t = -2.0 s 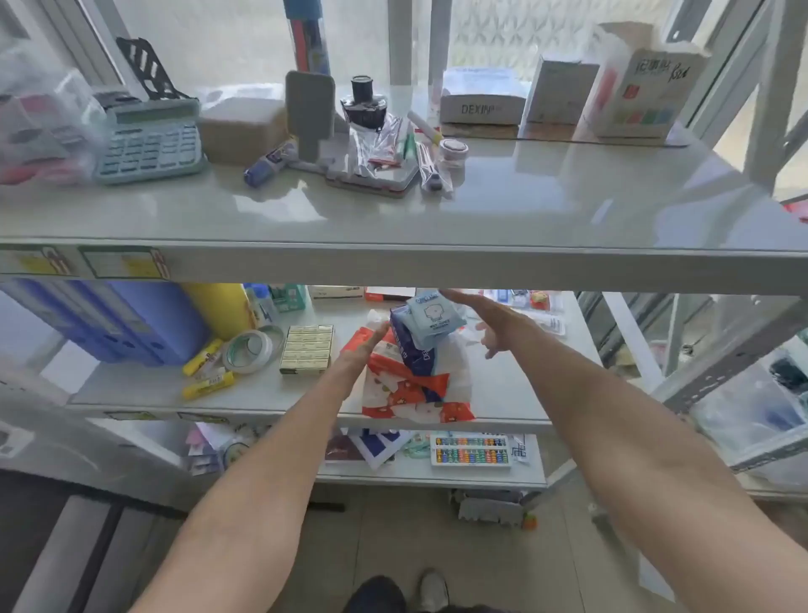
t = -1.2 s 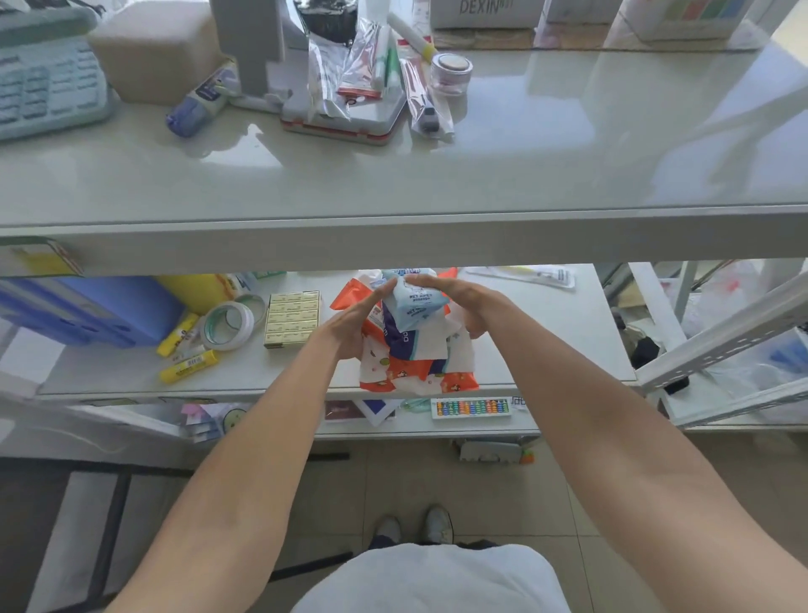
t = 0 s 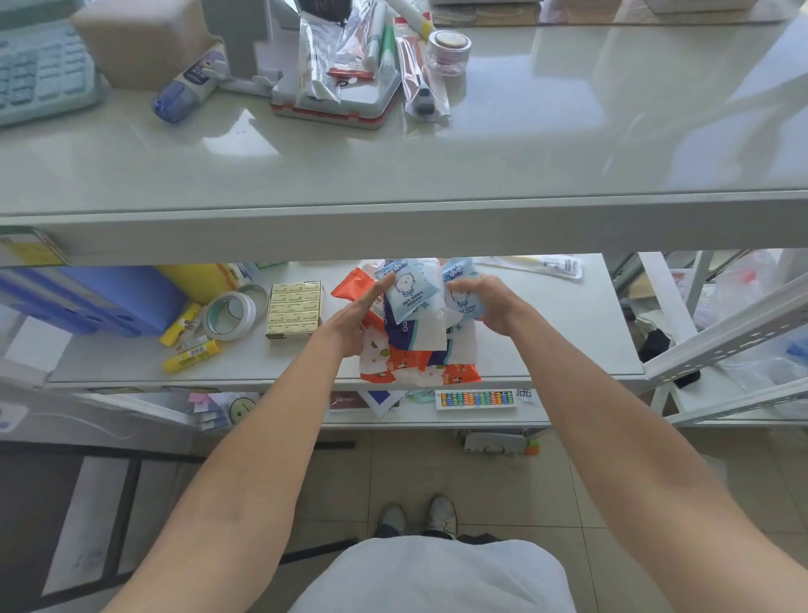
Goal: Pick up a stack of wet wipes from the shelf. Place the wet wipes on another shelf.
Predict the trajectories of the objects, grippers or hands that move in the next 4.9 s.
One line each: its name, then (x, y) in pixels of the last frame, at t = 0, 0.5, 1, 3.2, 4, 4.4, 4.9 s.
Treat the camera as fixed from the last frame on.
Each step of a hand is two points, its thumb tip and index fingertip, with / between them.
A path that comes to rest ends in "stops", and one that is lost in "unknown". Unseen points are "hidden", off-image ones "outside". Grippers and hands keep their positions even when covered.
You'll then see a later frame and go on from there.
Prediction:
light blue small wipes pack: (409, 289) (414, 293) (426, 296) outside outside outside outside
light blue small wipes pack: (462, 289) (465, 295) (485, 299) outside outside outside outside
purple and white wipes pack: (415, 327) (421, 329) (431, 334) outside outside outside outside
purple and white wipes pack: (452, 350) (454, 349) (470, 354) outside outside outside outside
orange and white wipes pack: (359, 286) (365, 282) (385, 279) outside outside outside outside
orange and white wipes pack: (458, 372) (457, 371) (474, 380) outside outside outside outside
left hand: (395, 279)/(403, 302) (406, 279)/(412, 304) (421, 278)/(424, 297) outside outside outside outside
right hand: (447, 293)/(449, 289) (443, 283)/(443, 294) (468, 287)/(458, 297) outside outside outside outside

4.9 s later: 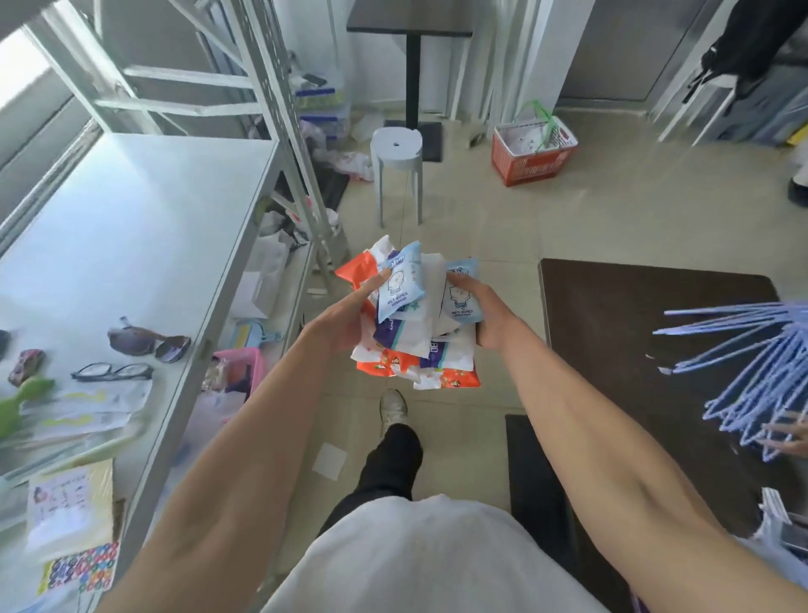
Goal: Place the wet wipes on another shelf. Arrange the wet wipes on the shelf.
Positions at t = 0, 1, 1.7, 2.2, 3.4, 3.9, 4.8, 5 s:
light blue small wipes pack: (400, 282) (277, 121) (155, 129) (155, 138) (146, 121) (146, 125) (146, 99) (148, 67)
light blue small wipes pack: (460, 293) (316, 102) (187, 104) (179, 112) hidden (176, 93) stops
purple and white wipes pack: (405, 327) (305, 161) (194, 170) (191, 178) (193, 164) (193, 166) (191, 143) (189, 115)
purple and white wipes pack: (447, 351) (343, 181) (231, 181) stops
orange and white wipes pack: (365, 268) (245, 105) (133, 139) (128, 150) (132, 138) stops
orange and white wipes pack: (453, 378) (358, 196) (255, 179) (255, 183) stops
left hand: (407, 281)/(411, 301) (270, 127)/(291, 151) (145, 135)/(167, 166) (139, 142)/(161, 177) (143, 134)/(154, 166) (147, 125)/(149, 161) (153, 119)/(161, 137) (144, 89)/(162, 116)
right hand: (444, 280)/(434, 290) (305, 115)/(304, 127) (171, 131)/(181, 146) (165, 133)/(189, 151) (144, 100)/(166, 124) (145, 125)/(172, 136) (147, 102)/(159, 128) (158, 79)/(161, 91)

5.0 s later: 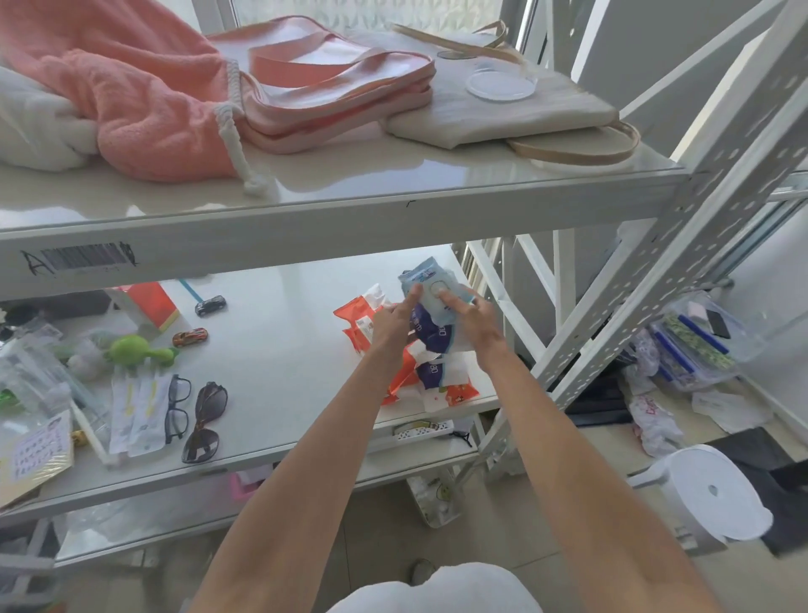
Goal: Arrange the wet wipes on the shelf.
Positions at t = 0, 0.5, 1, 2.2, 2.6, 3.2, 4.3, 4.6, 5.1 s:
light blue small wipes pack: (432, 286) (485, 291) (473, 329) (480, 331) stops
light blue small wipes pack: (442, 311) (442, 311) (442, 311) (429, 316) (430, 316) (448, 327) (436, 328) stops
purple and white wipes pack: (436, 329) (485, 323) (475, 357) hidden hidden hidden (475, 357) stops
orange and white wipes pack: (364, 320) (384, 323) (390, 331) (299, 366) (294, 360) (294, 360) (293, 355) (301, 370) (300, 376)
orange and white wipes pack: hidden (396, 338) (396, 338) (396, 338) (401, 339) (376, 312) (360, 346) (356, 347) (348, 348)
left hand: (423, 287)/(424, 305) (406, 322)/(359, 333) (403, 316)/(365, 334) (287, 370)/(274, 359) (408, 358)/(387, 318) (365, 319)/(355, 312) (320, 374)/(285, 374) (294, 373)/(279, 387) (299, 390)/(285, 388)
right hand: (442, 291)/(443, 293) (488, 290)/(493, 291) (474, 324)/(487, 330) (438, 327)/(444, 313) (421, 331)/(452, 315) (448, 327)/(465, 327) (355, 340)/(366, 339) (349, 338)/(366, 341) (344, 336)/(370, 337)

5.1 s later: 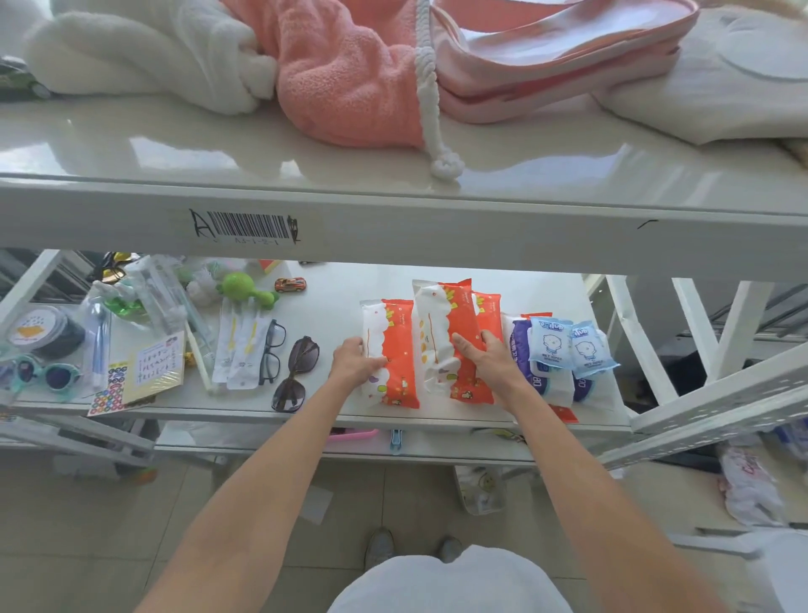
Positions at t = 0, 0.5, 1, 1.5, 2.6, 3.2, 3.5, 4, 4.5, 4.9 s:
light blue small wipes pack: (550, 343) (550, 343) (550, 343) (550, 343) (550, 343) (550, 343) (550, 343) (553, 340) (546, 342) (519, 343)
purple and white wipes pack: (539, 367) (539, 367) (539, 367) (539, 367) (539, 367) (539, 367) (539, 367) (540, 358) (535, 357) (516, 368)
orange and white wipes pack: (390, 353) (389, 395) hidden hidden hidden hidden hidden hidden hidden hidden
orange and white wipes pack: (447, 337) (380, 342) (380, 347) (375, 383) hidden hidden hidden hidden hidden hidden
orange and white wipes pack: (486, 321) (486, 321) (478, 336) (409, 323) (377, 341) stops
orange and white wipes pack: (490, 380) (490, 380) (490, 380) (490, 380) (485, 322) (470, 331) (437, 348) (468, 336) stops
orange and white wipes pack: (558, 412) (558, 412) (558, 412) (558, 412) (558, 412) (558, 412) (558, 412) (547, 402) (542, 398) (476, 349)
left hand: (386, 365)/(371, 359) (383, 340)/(363, 347) (376, 342)/(363, 348) (362, 304)/(368, 325) (463, 328)/(482, 284) (434, 320)/(423, 322) (407, 337)/(381, 306) (515, 392)/(502, 378) (524, 390)/(514, 395) (447, 366)/(445, 373)
right hand: (451, 328)/(469, 329) (395, 349)/(409, 351) (457, 346)/(498, 344) (403, 332)/(407, 338) (479, 351)/(472, 293) (448, 349)/(460, 340) (424, 375)/(435, 349) (511, 356)/(573, 336) (521, 363)/(563, 335) (504, 363)/(539, 340)

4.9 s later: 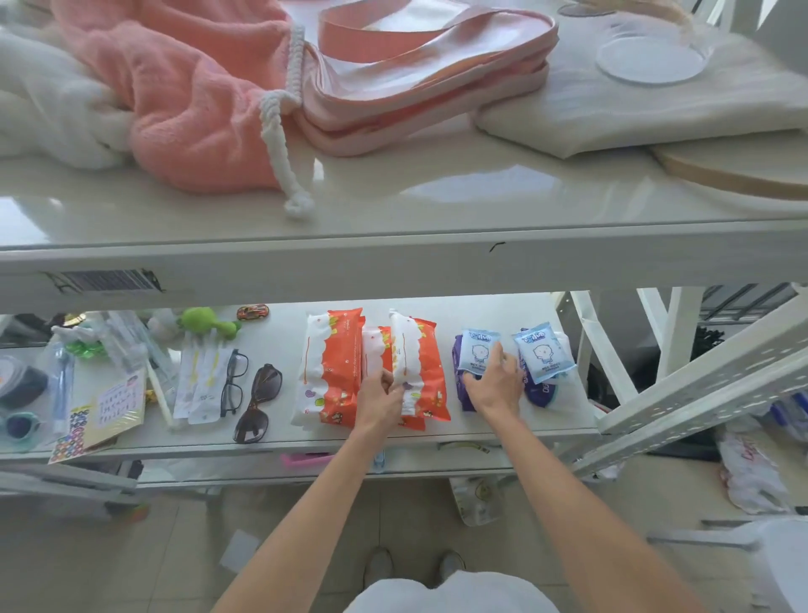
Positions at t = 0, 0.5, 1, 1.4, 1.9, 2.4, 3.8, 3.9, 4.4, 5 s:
light blue small wipes pack: (544, 353) (544, 353) (544, 353) (544, 353) (544, 353) (544, 353) (537, 347) (525, 343) (449, 385) (417, 409)
light blue small wipes pack: (478, 353) (475, 351) (475, 351) (475, 351) (475, 351) (476, 350) (458, 373) (464, 365) (443, 399) (406, 405)
purple and white wipes pack: (547, 386) (547, 386) (547, 386) (547, 386) (547, 386) (547, 386) (547, 386) (547, 386) (548, 360) (449, 359)
purple and white wipes pack: (476, 378) (480, 381) (480, 381) (480, 381) (480, 381) (473, 380) (399, 365) stops
orange and white wipes pack: (330, 368) (330, 368) (332, 366) (290, 365) (278, 358) (285, 362) stops
orange and white wipes pack: (418, 367) (405, 369) (385, 372) (339, 367) stops
left hand: (403, 383)/(400, 391) (384, 390)/(386, 384) (330, 358)/(312, 357) (290, 355)/(277, 352) (272, 357)/(256, 324) (485, 389)/(460, 380) (458, 369)/(454, 367) (465, 363)/(466, 362) (445, 374)/(440, 376) (420, 403)/(412, 388)
right hand: (464, 374)/(499, 348) (407, 368)/(423, 379) (376, 361)/(402, 340) (340, 349)/(369, 332) (373, 343)/(387, 328) (476, 344)/(507, 357) (536, 354)/(558, 359) (526, 349)/(539, 357) (523, 372)/(563, 360) (438, 382)/(460, 349)

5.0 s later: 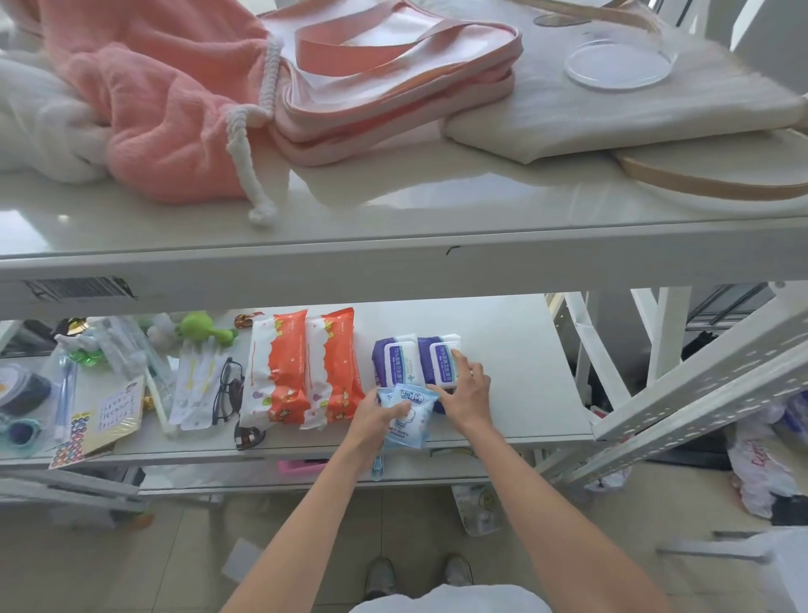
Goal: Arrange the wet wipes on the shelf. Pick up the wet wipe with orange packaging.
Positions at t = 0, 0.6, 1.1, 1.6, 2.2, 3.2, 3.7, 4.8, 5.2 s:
light blue small wipes pack: (408, 415) (456, 398) (544, 370) (521, 376) (528, 373) (526, 378) (526, 378) (526, 378) hidden
light blue small wipes pack: (398, 411) (434, 393) (516, 366) (495, 377) (491, 375) (488, 380) (488, 380) (488, 380) hidden
purple and white wipes pack: (442, 365) (437, 358) (435, 361) (429, 368) stops
orange and white wipes pack: (276, 369) (276, 369) (276, 369) (276, 369) (276, 369) (275, 366) (275, 365) (149, 437) outside
orange and white wipes pack: (333, 367) (333, 367) (333, 367) (333, 367) (333, 367) (333, 363) (335, 363) (242, 395) outside
left hand: (411, 408)/(404, 394) (458, 394)/(444, 382) (474, 390)/(479, 367) (473, 396)/(476, 369) (476, 409)/(494, 371) (276, 364)/(252, 363) (289, 363)/(276, 372) (148, 421)/(179, 418) outside
right hand: (430, 388)/(453, 355) (462, 388)/(463, 395) (534, 373)/(551, 373) (513, 381)/(526, 384) (529, 376)/(544, 377) (329, 369)/(351, 381) (317, 352)/(364, 360) (201, 415)/(220, 412) outside

